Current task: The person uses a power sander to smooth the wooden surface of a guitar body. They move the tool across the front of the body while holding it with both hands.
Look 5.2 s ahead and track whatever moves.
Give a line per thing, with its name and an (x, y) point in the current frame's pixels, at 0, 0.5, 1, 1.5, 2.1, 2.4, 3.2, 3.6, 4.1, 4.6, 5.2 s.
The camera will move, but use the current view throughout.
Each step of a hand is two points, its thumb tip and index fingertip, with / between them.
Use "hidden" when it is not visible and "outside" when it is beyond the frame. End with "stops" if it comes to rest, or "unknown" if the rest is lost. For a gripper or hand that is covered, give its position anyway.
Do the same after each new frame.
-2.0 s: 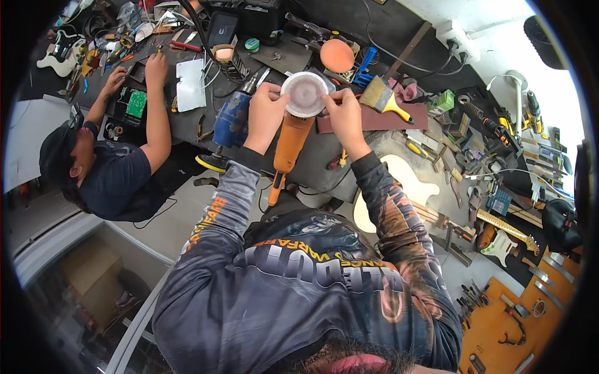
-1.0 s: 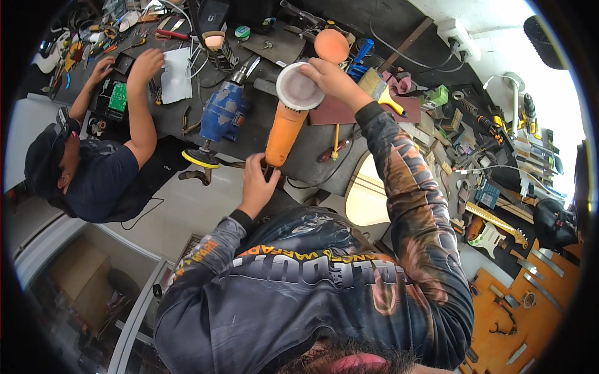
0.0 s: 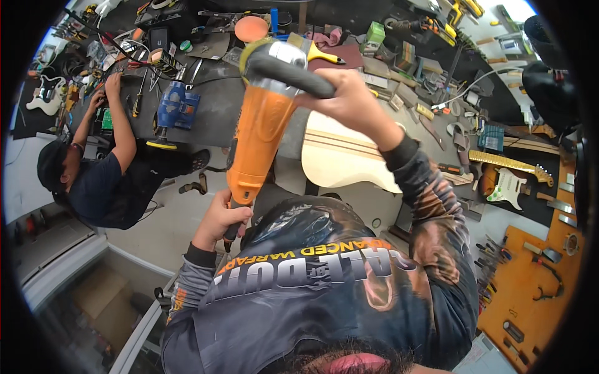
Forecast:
orange power sander: (263, 122) (288, 196) (311, 192) (327, 187) (306, 191) (289, 191) (311, 199) (337, 197) (310, 212) (303, 207) (313, 195)
left hand: (251, 209)/(252, 197) (274, 243)/(267, 237) (285, 249)/(277, 234) (276, 248)/(272, 239) (289, 246)/(277, 224) (271, 239)/(263, 225) (290, 241)/(283, 227) (313, 239)/(302, 226) (304, 255)/(292, 244) (301, 251)/(289, 242) (305, 240)/(294, 231)
right hand: (298, 102)/(309, 88) (306, 195)/(319, 188) (334, 180)/(340, 175) (355, 175)/(360, 174) (333, 187)/(341, 180) (310, 185)/(324, 183) (335, 188)/(346, 189) (361, 192)/(371, 193) (328, 205)/(341, 201) (316, 199)/(332, 194) (327, 185)/(342, 182)

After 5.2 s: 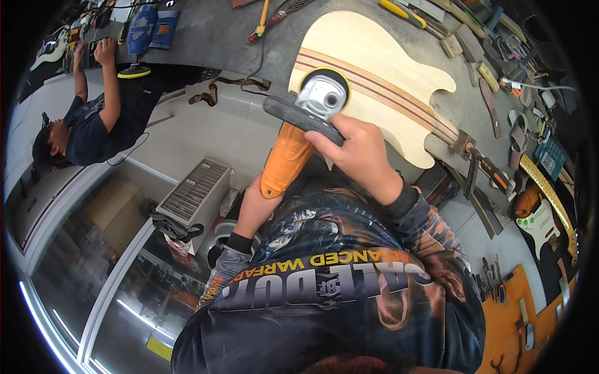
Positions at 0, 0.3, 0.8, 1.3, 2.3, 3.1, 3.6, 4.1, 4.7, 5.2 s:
orange power sander: (298, 138) (283, 145) (285, 151) (289, 140) (287, 139) (282, 126) (335, 144) (285, 124) (368, 140) (280, 107)
left hand: (283, 188)/(274, 174) (279, 193)/(269, 178) (281, 196)/(271, 180) (284, 188)/(274, 174) (284, 189)/(274, 173) (275, 182)/(263, 156) (298, 190)/(288, 157) (277, 178)/(265, 152) (317, 180)/(319, 138) (264, 165)/(255, 138)
right hand: (305, 136)/(334, 136) (290, 141)/(320, 137) (291, 148)/(320, 142) (295, 135)/(324, 132) (294, 133)/(322, 129) (288, 114)/(317, 108) (360, 149)/(375, 142) (297, 116)/(324, 109) (407, 148)/(418, 151) (293, 98)/(323, 95)

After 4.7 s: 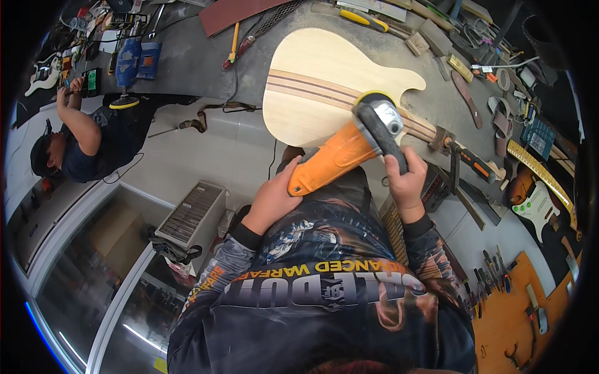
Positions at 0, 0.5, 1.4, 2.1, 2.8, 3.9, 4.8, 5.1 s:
orange power sander: (343, 150) (257, 128) (325, 144) (331, 138) (342, 149) (352, 156) (269, 127) (320, 152)
left hand: (300, 193)/(298, 153) (250, 183)/(240, 158) (292, 193)/(288, 169) (291, 186)/(285, 165) (296, 197)/(290, 161) (294, 195)/(297, 156) (247, 182)/(241, 160) (275, 194)/(271, 159)
right hand: (381, 152)/(393, 154) (263, 118)/(293, 113) (350, 137)/(366, 132) (359, 136)/(376, 135) (375, 152)/(390, 152) (386, 166)/(397, 166) (279, 122)/(309, 121) (351, 159)/(371, 163)

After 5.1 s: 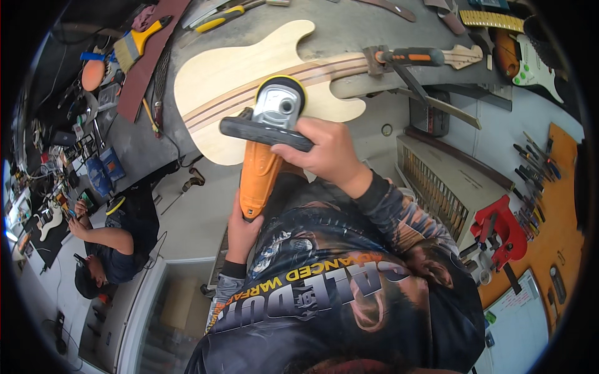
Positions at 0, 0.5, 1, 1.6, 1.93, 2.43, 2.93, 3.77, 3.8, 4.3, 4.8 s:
orange power sander: (264, 154) (295, 156) (302, 158) (303, 160) (309, 167) (252, 155) (312, 158) (292, 156) (285, 156) (238, 164) (309, 152)
left hand: (260, 210)/(241, 183) (276, 212)/(259, 180) (283, 213)/(266, 183) (285, 214)/(267, 184) (289, 218)/(274, 188) (258, 210)/(244, 190) (290, 213)/(271, 182) (280, 214)/(264, 184) (277, 213)/(261, 185) (255, 214)/(243, 201) (286, 212)/(269, 175)
right hand: (273, 149)/(301, 138) (323, 153)/(343, 144) (329, 157)/(349, 146) (334, 158)/(354, 151) (336, 166)/(356, 157) (257, 147)/(286, 132) (342, 155)/(361, 146) (317, 151)/(338, 142) (307, 149)/(329, 139) (229, 159)/(254, 136) (332, 146)/(353, 139)

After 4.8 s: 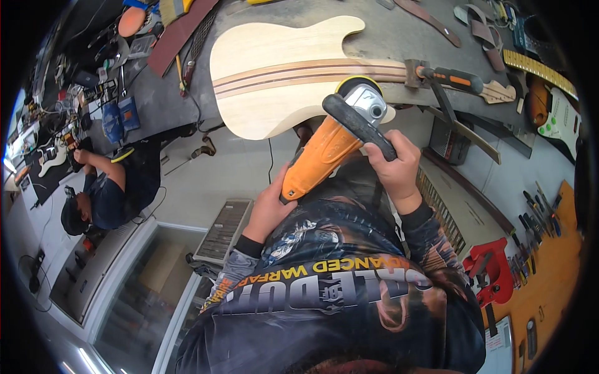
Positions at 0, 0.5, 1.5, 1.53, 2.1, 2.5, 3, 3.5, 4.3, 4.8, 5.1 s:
orange power sander: (330, 145) (248, 166) (271, 175) (274, 174) (245, 179) (284, 156) (331, 158) (252, 161) (317, 158) (271, 142) (252, 133)
left hand: (292, 199)/(284, 159) (265, 213)/(250, 194) (280, 218)/(263, 199) (281, 218)/(263, 198) (268, 219)/(255, 206) (284, 209)/(266, 183) (304, 208)/(291, 171) (267, 208)/(254, 191) (290, 204)/(277, 171) (271, 197)/(258, 173) (261, 188)/(251, 171)
right hand: (356, 144)/(377, 142) (240, 162)/(268, 147) (267, 173)/(293, 160) (272, 173)/(298, 160) (229, 176)/(254, 158) (291, 155)/(319, 144) (358, 157)/(379, 156) (244, 154)/(273, 138) (342, 162)/(364, 157) (274, 132)/(302, 121) (244, 119)/(277, 104)

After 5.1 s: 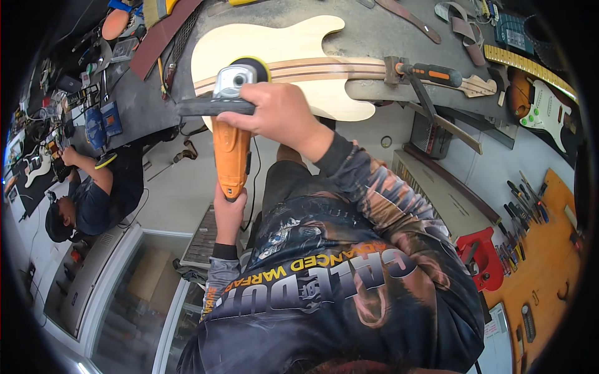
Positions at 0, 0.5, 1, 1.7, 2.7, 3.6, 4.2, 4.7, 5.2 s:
orange power sander: (232, 134) (289, 117) (297, 114) (283, 118) (299, 116) (301, 131) (227, 150) (264, 136) (241, 138)
left hand: (243, 189)/(232, 173) (269, 180)/(255, 148) (271, 179)/(256, 147) (266, 183)/(252, 150) (272, 178)/(260, 146) (275, 189)/(260, 155) (242, 202)/(222, 177) (251, 192)/(234, 154) (249, 196)/(227, 167)
right hand: (224, 119)/(256, 104) (306, 104)/(332, 99) (315, 102)/(341, 98) (300, 107)/(328, 102) (317, 102)/(341, 98) (320, 122)/(343, 117) (220, 141)/(244, 125) (285, 124)/(308, 119) (243, 123)/(265, 110)

